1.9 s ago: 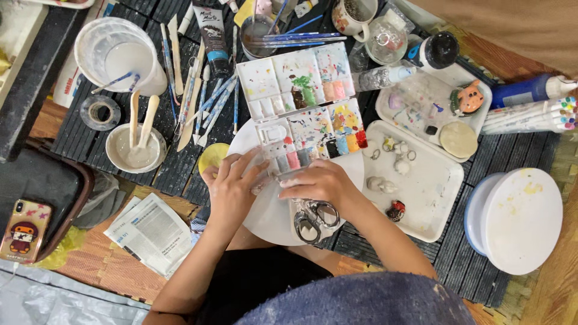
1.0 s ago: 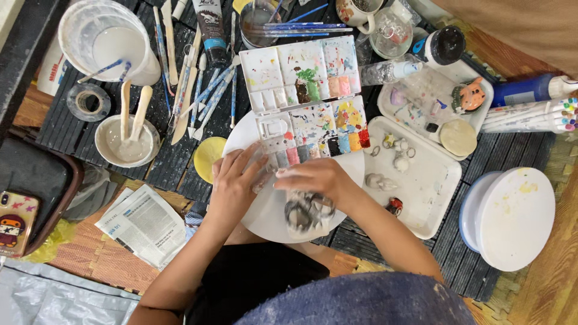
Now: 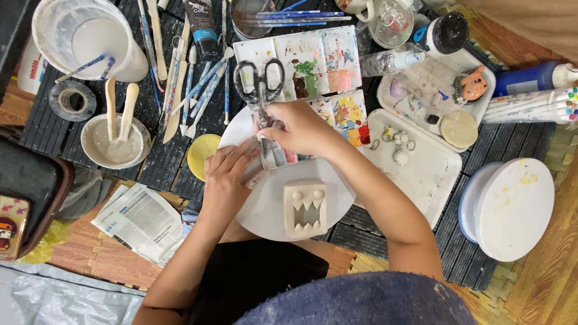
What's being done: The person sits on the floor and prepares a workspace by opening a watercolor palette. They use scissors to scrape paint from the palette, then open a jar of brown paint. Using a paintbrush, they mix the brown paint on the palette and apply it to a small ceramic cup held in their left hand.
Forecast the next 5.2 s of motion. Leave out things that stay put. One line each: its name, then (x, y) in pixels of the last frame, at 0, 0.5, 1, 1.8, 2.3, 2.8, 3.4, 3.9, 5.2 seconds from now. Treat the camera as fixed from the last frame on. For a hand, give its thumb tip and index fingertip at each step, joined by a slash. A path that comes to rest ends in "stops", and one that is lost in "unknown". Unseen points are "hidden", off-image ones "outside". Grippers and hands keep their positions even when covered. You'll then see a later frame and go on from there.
black-handled scissors: (261, 104) (245, 99) (243, 99) (266, 93) (263, 95) (365, 151) (356, 149) (353, 150) (299, 115)
white folding paint palette: (303, 92) (301, 91) (301, 91) (305, 93) (311, 97) (306, 104) (305, 104) (305, 104) (322, 109)
left hand: (254, 174)/(254, 154) (257, 171)/(254, 151) (261, 171)/(253, 151) (261, 169)/(253, 148) (263, 169)/(258, 148) (256, 168)/(261, 157) (253, 169)/(256, 157) (268, 173)/(269, 169) (268, 170)/(271, 152)
right hand: (261, 136)/(263, 127) (251, 133)/(247, 125) (253, 133)/(252, 126) (264, 126)/(257, 123) (263, 130)/(264, 123) (334, 158)/(335, 154) (330, 159)/(329, 155) (329, 161)/(329, 156) (286, 137)/(284, 133)

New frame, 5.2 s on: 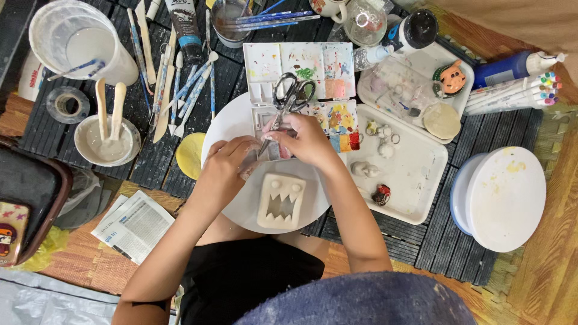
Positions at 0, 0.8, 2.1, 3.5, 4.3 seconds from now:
black-handled scissors: (284, 110) (283, 107) (309, 154) (346, 175) (337, 181)
left hand: (256, 165)/(256, 146) (255, 166)/(256, 146) (254, 169)/(253, 146) (223, 169)/(224, 153) (176, 159)/(175, 151)
right hand: (272, 133)/(270, 129) (276, 134)/(273, 130) (298, 162)/(290, 158) (328, 187)/(332, 173) (327, 182)/(337, 195)

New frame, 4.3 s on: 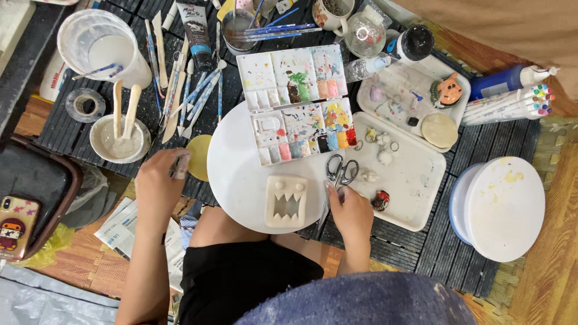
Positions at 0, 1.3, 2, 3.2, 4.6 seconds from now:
left hand: (187, 159)/(187, 152) (250, 166)/(252, 147) (248, 170)/(252, 150) (284, 177)/(288, 170) (248, 169)/(248, 148)
right hand: (328, 188)/(338, 201) (321, 101)/(307, 93) (335, 97)/(327, 87) (293, 178)/(296, 169) (379, 178)/(385, 167)

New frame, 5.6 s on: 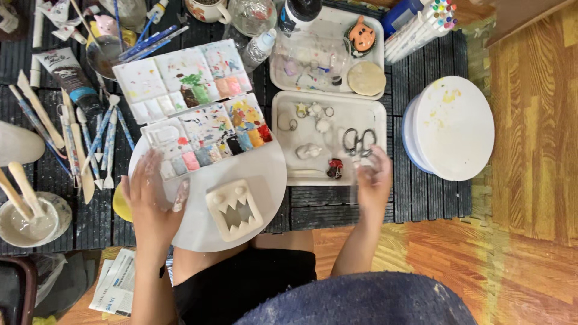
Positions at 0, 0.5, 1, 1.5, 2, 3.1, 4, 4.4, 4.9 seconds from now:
black-handled scissors: (358, 155) (362, 138) (359, 138) (346, 143) stops
white folding paint palette: (193, 108) (193, 108) (193, 108) (193, 108) (193, 108) (178, 108) (175, 109) (168, 109) (164, 113)
square clay monster-face piece: (234, 210) (234, 210) (234, 210) (230, 208) (220, 208) (170, 225) stops
left hand: (186, 186)/(158, 156) (167, 186)/(168, 183) (151, 190)/(159, 190) (240, 249)/(208, 186) (234, 234)/(209, 186) (180, 142)/(174, 104) (179, 135)/(175, 103) (171, 144)/(166, 129) (73, 83)/(75, 79)
right hand: (356, 166)/(373, 144) (367, 143)/(371, 128) (358, 151)/(364, 138) (301, 166)/(308, 137) (286, 178)/(295, 148) (257, 169)/(255, 162) (257, 168)/(254, 162) (255, 167)/(252, 161) (252, 148)/(254, 143)

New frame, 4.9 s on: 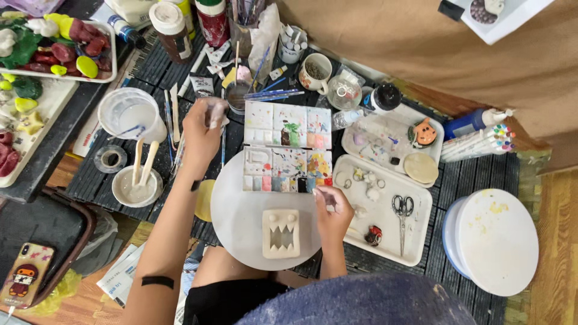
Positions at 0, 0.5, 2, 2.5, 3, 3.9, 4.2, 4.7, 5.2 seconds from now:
brown paint jar: (175, 41) (171, 38) (219, 227) (222, 231) (236, 234) (233, 241) (224, 241) (248, 234) (233, 241)
white jar lid: (166, 17) (164, 16) (229, 226) (235, 230) (247, 236) (250, 242) (245, 239) (259, 234) (259, 238)
left hand: (221, 106)/(221, 104) (197, 41)/(135, 28) (225, 249)/(236, 205) (225, 257)/(237, 212) (241, 260)/(260, 214) (237, 265)/(253, 232) (236, 265)/(263, 231) (258, 257)/(260, 214) (241, 260)/(267, 243)
right hand: (316, 192)/(319, 189) (321, 182)/(318, 174) (220, 247)/(235, 200) (233, 259)/(228, 207) (258, 254)/(232, 228) (267, 247)/(245, 247) (264, 260)/(248, 243) (258, 258)/(256, 217) (268, 258)/(259, 236)

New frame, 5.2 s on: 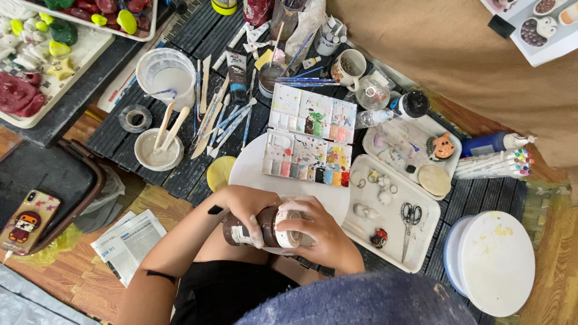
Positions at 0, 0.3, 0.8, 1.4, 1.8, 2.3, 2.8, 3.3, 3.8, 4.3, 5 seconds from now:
brown paint jar: (253, 227) (275, 225) (247, 243) (267, 229) (244, 237) (261, 212) (272, 209) (277, 197) stops
white jar lid: (289, 226) (295, 222) (285, 241) (288, 220) (279, 227) (356, 187) (340, 200) (331, 205) stops
blue tool with white tips: (231, 119) (231, 119) (231, 119) (231, 119) (231, 119) (231, 119) (231, 119) (240, 116) (231, 120) (339, 225) (363, 221)
left hand: (257, 248)/(281, 236) (276, 249)/(284, 205) (249, 254)/(278, 240) (273, 250)/(284, 207) (249, 228)/(279, 228) (258, 242)/(271, 200) (277, 238)/(279, 195) (251, 139)/(243, 135) (208, 143)/(205, 132) (306, 261)/(310, 229) (276, 212)/(277, 187)
right hand: (283, 250)/(280, 227) (273, 248)/(287, 202) (270, 255)/(270, 229) (278, 230)/(288, 198) (277, 250)/(273, 211) (358, 207)/(370, 177) (336, 213)/(359, 206) (344, 212)/(359, 198) (363, 218)/(371, 208) (334, 219)/(334, 211) (364, 227)/(351, 216)

